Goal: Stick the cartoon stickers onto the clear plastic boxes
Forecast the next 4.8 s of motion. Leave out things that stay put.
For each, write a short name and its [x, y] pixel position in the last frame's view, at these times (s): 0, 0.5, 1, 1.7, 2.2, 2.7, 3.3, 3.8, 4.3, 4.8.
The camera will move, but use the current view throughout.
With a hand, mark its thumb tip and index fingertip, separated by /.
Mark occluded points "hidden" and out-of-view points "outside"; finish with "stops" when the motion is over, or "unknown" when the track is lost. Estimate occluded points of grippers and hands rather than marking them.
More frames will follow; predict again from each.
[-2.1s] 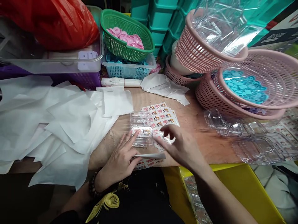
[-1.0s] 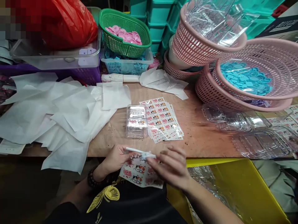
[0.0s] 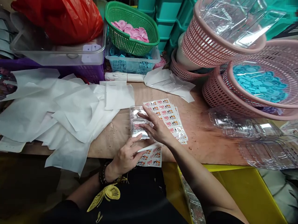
cartoon sticker sheet: [149, 155] [150, 156] [151, 157] [153, 161] [145, 156] stops
clear plastic box: [139, 133] [139, 133] [140, 134] [142, 136] [142, 136] [141, 137] [142, 140] stops
cartoon sticker: hidden hidden hidden [150, 133] [149, 135] [148, 145] [143, 139] stops
left hand: [143, 150]/[144, 150] [142, 149]/[145, 149] [142, 150]/[145, 149] [142, 156]/[144, 156] [136, 151]/[138, 148] [137, 150]/[142, 147] [138, 149]/[141, 147] stops
right hand: [141, 124]/[142, 104] [141, 122]/[143, 103] [134, 128]/[137, 107] [152, 129]/[156, 132] [153, 134]/[153, 134] [153, 140]/[155, 141] [145, 139]/[153, 141] stops

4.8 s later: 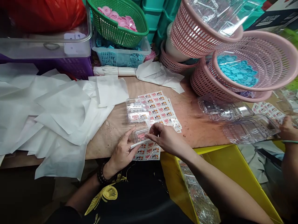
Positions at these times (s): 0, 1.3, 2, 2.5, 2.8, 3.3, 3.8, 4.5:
cartoon sticker sheet: [147, 151] [156, 157] [139, 157] [146, 157] [141, 157] [144, 162] [145, 174] [149, 151]
pair of clear plastic boxes: [138, 110] [138, 110] [138, 112] [142, 111] [137, 125] [141, 130] [141, 130] [139, 126]
cartoon sticker: hidden hidden hidden hidden hidden hidden [161, 160] [132, 117]
left hand: [138, 145]/[141, 143] [148, 145]/[144, 151] [136, 151]/[133, 152] [133, 152]/[130, 152] [131, 153]/[131, 152] [141, 159]/[139, 154] [142, 160]/[134, 161] [139, 150]/[141, 147]

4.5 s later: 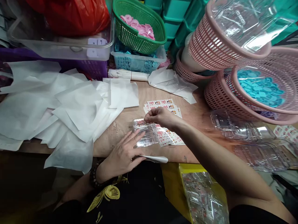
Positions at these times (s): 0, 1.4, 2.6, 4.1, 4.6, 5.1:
cartoon sticker sheet: [153, 159] [148, 158] [160, 172] [155, 177] [174, 169] [174, 173]
pair of clear plastic boxes: [146, 133] [145, 132] [145, 132] [161, 138] outside hidden
cartoon sticker: [140, 123] [144, 124] [144, 124] [161, 131] outside hidden
cartoon sticker: hidden hidden [149, 138] [162, 144] outside hidden
left hand: [143, 157]/[145, 154] [144, 155]/[144, 145] [149, 171]/[152, 170] [142, 172]/[146, 172] [172, 159]/[163, 154] [164, 156]/[154, 147]
right hand: [140, 121]/[145, 121] [153, 156]/[153, 157] [153, 133]/[158, 134] [174, 133]/[167, 130] outside [190, 173]/[186, 161]

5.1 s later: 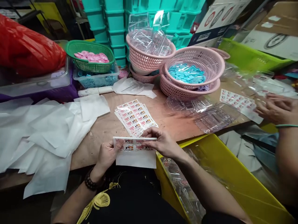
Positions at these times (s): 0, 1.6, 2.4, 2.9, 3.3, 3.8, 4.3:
cartoon sticker sheet: [136, 151] [111, 144] [116, 160] [117, 161] [113, 166] [116, 162] [123, 155]
cartoon sticker: hidden hidden hidden hidden [121, 149] [122, 122] [114, 128]
left hand: [125, 141]/[123, 139] [100, 140]/[101, 144] [113, 149]/[113, 154] [114, 150]/[108, 158] [113, 153]/[111, 158] [113, 153]/[112, 157] [116, 154]/[116, 157]

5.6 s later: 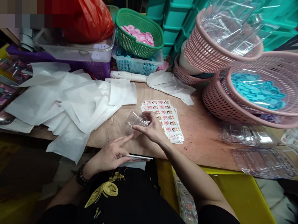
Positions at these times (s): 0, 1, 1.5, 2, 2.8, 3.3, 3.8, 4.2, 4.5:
cartoon sticker sheet: [137, 161] [130, 161] [137, 165] [148, 153] [148, 150] [148, 150] [147, 149] [150, 157] [156, 150]
clear plastic box: [137, 121] [137, 123] [137, 123] [137, 122] [137, 121] [137, 121] [137, 121] [150, 125] hidden
cartoon sticker: hidden hidden [143, 152] [145, 116] [136, 119] [136, 119] hidden hidden hidden
left hand: [129, 157]/[129, 159] [131, 150]/[130, 142] [138, 153]/[132, 156] [143, 153]/[143, 151] [142, 150]/[143, 149] [143, 151]/[143, 149] [142, 147]/[144, 144] [141, 154]/[142, 155] [150, 147]/[149, 147]
right hand: [133, 124]/[140, 112] [133, 149]/[136, 147] [147, 151]/[140, 153] [143, 111]/[149, 113] [137, 115]/[141, 113] [137, 115]/[140, 113] [136, 114]/[143, 106] [150, 116]/[154, 117] [234, 221]/outside

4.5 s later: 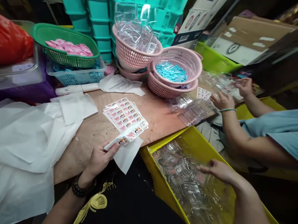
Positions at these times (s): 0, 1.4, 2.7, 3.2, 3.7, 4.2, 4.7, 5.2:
cartoon sticker sheet: [127, 144] [123, 151] [116, 159] [116, 158] [116, 162] [113, 162] [110, 161] [109, 160]
clear plastic box: hidden [181, 102] [110, 128] stops
cartoon sticker: hidden hidden [123, 145] [124, 143] [126, 146] [117, 145] [109, 132] [106, 132]
left hand: [119, 145]/[121, 145] [117, 143]/[116, 143] [113, 150]/[116, 147] [115, 149]/[116, 146] [115, 148]/[118, 147] [115, 151]/[116, 150] [104, 153]/[106, 155] [104, 155]/[105, 156]
right hand: [194, 161]/[205, 163] [173, 104]/[181, 98] unknown

